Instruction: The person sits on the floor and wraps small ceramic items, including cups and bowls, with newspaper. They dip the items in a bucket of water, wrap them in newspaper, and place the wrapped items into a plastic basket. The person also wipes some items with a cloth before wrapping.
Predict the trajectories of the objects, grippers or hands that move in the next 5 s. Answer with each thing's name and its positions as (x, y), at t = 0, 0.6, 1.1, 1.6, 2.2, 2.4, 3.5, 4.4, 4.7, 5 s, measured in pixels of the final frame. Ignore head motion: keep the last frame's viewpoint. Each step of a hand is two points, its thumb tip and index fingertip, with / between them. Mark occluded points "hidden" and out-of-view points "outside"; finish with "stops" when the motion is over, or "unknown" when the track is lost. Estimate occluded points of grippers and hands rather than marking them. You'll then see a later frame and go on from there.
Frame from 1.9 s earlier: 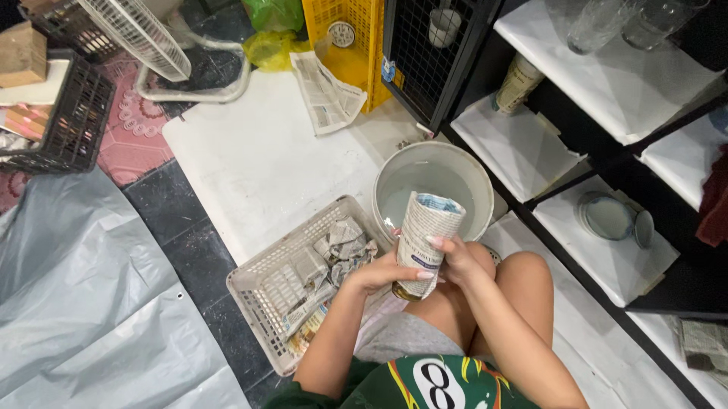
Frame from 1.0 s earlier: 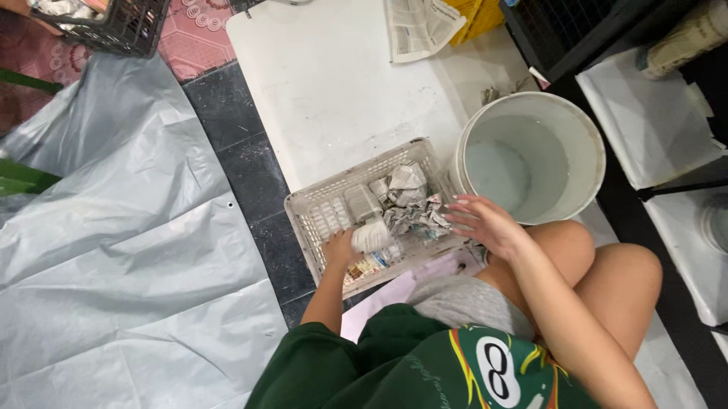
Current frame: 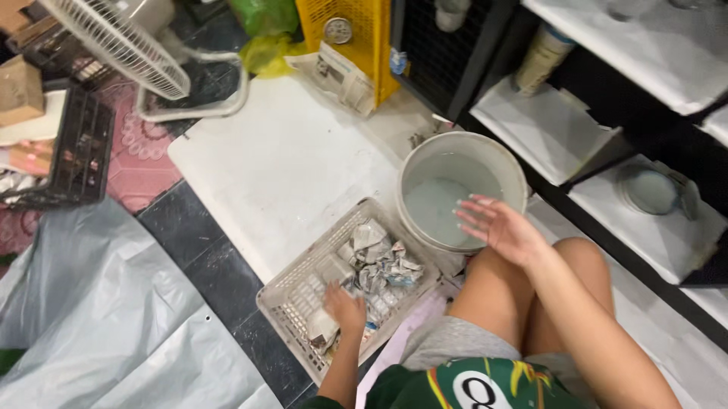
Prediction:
cup wrapped in yellow printed newspaper: (541, 60) (541, 60) (516, 83) (528, 107) (543, 207) (558, 231) (452, 251) (308, 294) (309, 288) (307, 280)
left hand: (362, 292)/(333, 275) (511, 162)/(509, 136) (528, 121)/(519, 101) (512, 161)/(498, 108) (535, 250)/(538, 205) (552, 268)/(558, 234) (463, 281)/(459, 259) (305, 319)/(286, 301) (307, 314)/(287, 294) (318, 285)/(287, 270)
right hand: (488, 204)/(473, 200) (531, 126)/(563, 109) (528, 81)/(546, 67) (536, 128)/(550, 121) (562, 225)/(607, 170) (590, 238)/(539, 189) (467, 226)/(449, 220) (467, 224)/(448, 229) (461, 224)/(439, 229) (482, 221)/(457, 224)

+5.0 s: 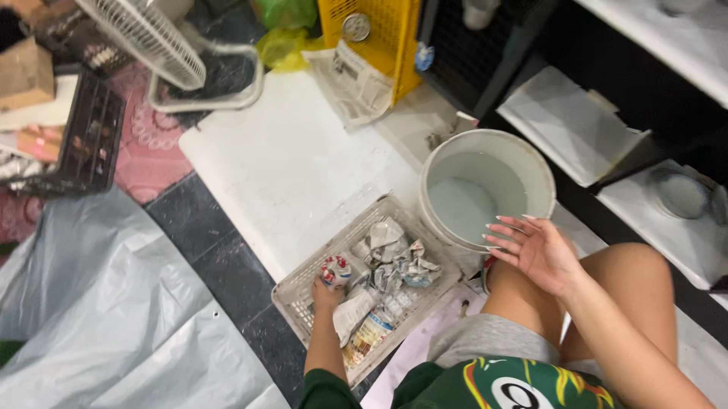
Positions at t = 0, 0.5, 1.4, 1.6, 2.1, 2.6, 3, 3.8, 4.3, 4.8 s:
small green-striped ceramic dish with white inside: (719, 204) (719, 204) hidden hidden outside (705, 280) (673, 310) (720, 312) (701, 309) (712, 321)
left hand: (344, 281)/(313, 265) (456, 212)/(436, 190) (673, 240)/(674, 234) (671, 238)/(669, 234) (670, 235)/(669, 232) (674, 255)/(671, 266) (658, 294)/(652, 295) (707, 291)/(697, 274) (679, 298)/(678, 273) (701, 308)/(702, 283)
right hand: (528, 218)/(499, 221) (678, 220)/(648, 210) (710, 224)/(698, 227) (726, 208)/(713, 213) (726, 231)/(722, 236) (726, 297)/(699, 300) (692, 332)/(680, 337) outside outside outside

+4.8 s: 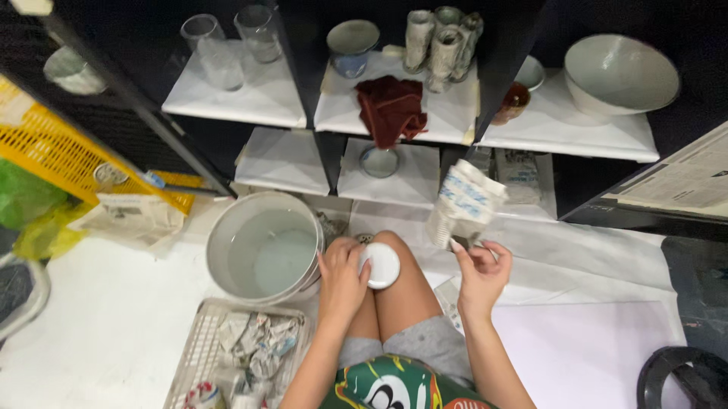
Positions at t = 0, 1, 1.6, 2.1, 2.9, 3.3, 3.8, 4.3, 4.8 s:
small green-striped ceramic dish with white inside: (379, 265) hidden hidden (366, 269) (366, 262) (353, 268) (305, 248) (270, 260) (283, 267)
newspaper sheet with photo and headline: (466, 204) (382, 246) (390, 265) (424, 231) (511, 202) (518, 173) (503, 182) (481, 187) (481, 187)
left hand: (369, 261)/(361, 245) (349, 261)/(363, 253) (334, 260)/(338, 254) (342, 296)/(350, 284) (356, 259)/(347, 241) (340, 256)/(337, 254) (287, 250)/(292, 252) (274, 256)/(254, 255) (271, 259)/(269, 264)
right hand: (459, 250)/(484, 244) (433, 255)/(431, 252) (447, 250)/(447, 248) (471, 253)/(477, 241) (517, 227)/(541, 223) (513, 166)/(532, 163) (496, 190)/(510, 180) (334, 221)/(326, 208) (290, 248)/(293, 242)

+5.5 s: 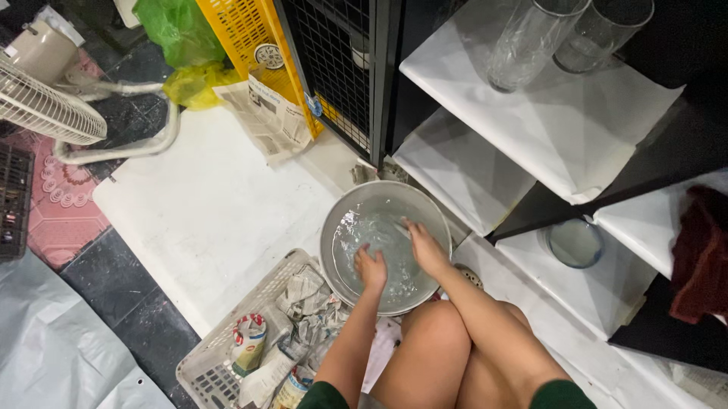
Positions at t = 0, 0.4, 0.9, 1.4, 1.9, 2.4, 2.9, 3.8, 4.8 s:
small green-striped ceramic dish with white inside: (373, 257) (408, 263) (392, 237) (380, 236) (375, 253) (388, 236) (376, 238) (404, 249) (542, 347)
maroon cloth: (701, 257) (701, 257) (701, 257) (701, 257) (701, 257) (701, 257) (701, 257) outside (550, 322)
left hand: (379, 248)/(366, 241) (403, 257)/(380, 255) (377, 225)/(384, 224) (372, 225)/(385, 226) (373, 240)/(381, 240) (399, 255)/(376, 230) (357, 242)/(359, 233) (388, 252)/(387, 245) (516, 356)/(521, 321)
right hand: (415, 240)/(403, 220) (406, 259)/(399, 250) (395, 234)/(394, 223) (391, 264)/(378, 236) (402, 246)/(402, 226) (400, 239)/(399, 230) (390, 255)/(390, 234) (721, 263)/outside (541, 388)/(577, 359)

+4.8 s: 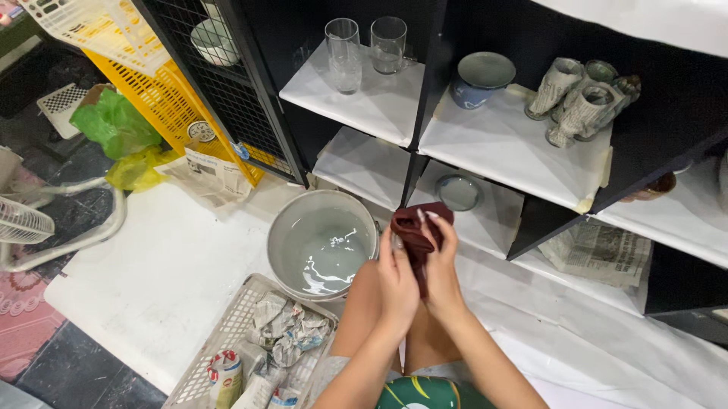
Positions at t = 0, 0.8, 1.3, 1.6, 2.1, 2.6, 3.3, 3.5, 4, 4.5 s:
small green-striped ceramic dish with white inside: (406, 236) (410, 238) (423, 253) (389, 260) (395, 258) (400, 257) (398, 256) (387, 273) (384, 256) (401, 252)
maroon cloth: (421, 231) (432, 250) (445, 254) (403, 248) (413, 245) (444, 262) (412, 250) (400, 250) (416, 261) (523, 133)
left hand: (395, 249)/(394, 229) (410, 249)/(403, 226) (382, 244)/(395, 238) (378, 244)/(397, 227) (394, 251)/(405, 240) (376, 243)/(398, 236) (389, 262)/(405, 242) (380, 269)/(393, 250) (371, 250)/(368, 217) (376, 236)/(407, 210)
right hand: (409, 259)/(418, 229) (439, 235)/(419, 227) (448, 231)/(437, 232) (404, 291)/(405, 260) (413, 260)/(414, 250) (483, 249)/(460, 235) (414, 275)/(414, 258) (391, 267)/(392, 256) (414, 273)/(419, 265) (520, 154)/(532, 124)

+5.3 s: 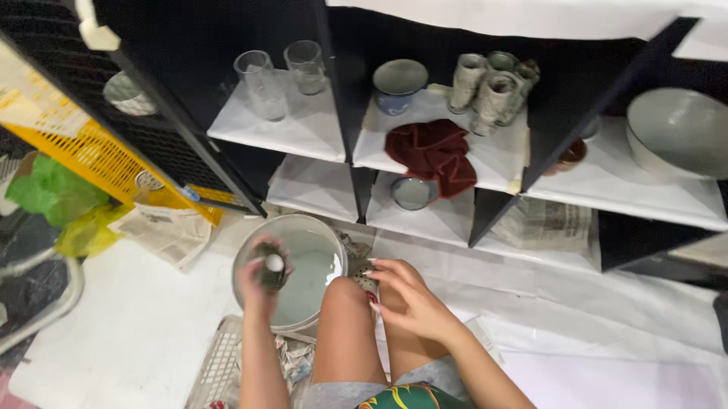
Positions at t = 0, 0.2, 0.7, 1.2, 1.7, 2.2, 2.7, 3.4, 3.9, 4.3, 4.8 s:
small green-striped ceramic dish with white inside: (270, 265) (275, 270) (296, 267) (312, 282) (333, 308) (416, 316) (424, 312) (416, 313) (406, 307) stops
newspaper sheet with photo and headline: (544, 225) (544, 225) (544, 225) (571, 250) (400, 302) (394, 317) (401, 319) (381, 330) (397, 306) (402, 305) (396, 308)
left hand: (267, 255)/(262, 235) (288, 272)/(270, 258) (310, 275)/(307, 245) (327, 294)/(325, 257) (349, 322)/(343, 271) (428, 335)/(418, 291) (433, 326)/(417, 287) (346, 313)/(333, 293) (391, 302)/(390, 280) (414, 337)/(412, 320) (408, 324)/(408, 316)
right hand: (377, 307)/(369, 275) (400, 283)/(397, 260) (568, 253)/(593, 267) (598, 277)/(603, 278) (482, 315)/(480, 304) (471, 325)/(468, 323) (477, 328)/(472, 327) (441, 360)/(421, 328) (417, 342)/(414, 337) (421, 329)/(428, 312) (429, 363)/(409, 317)

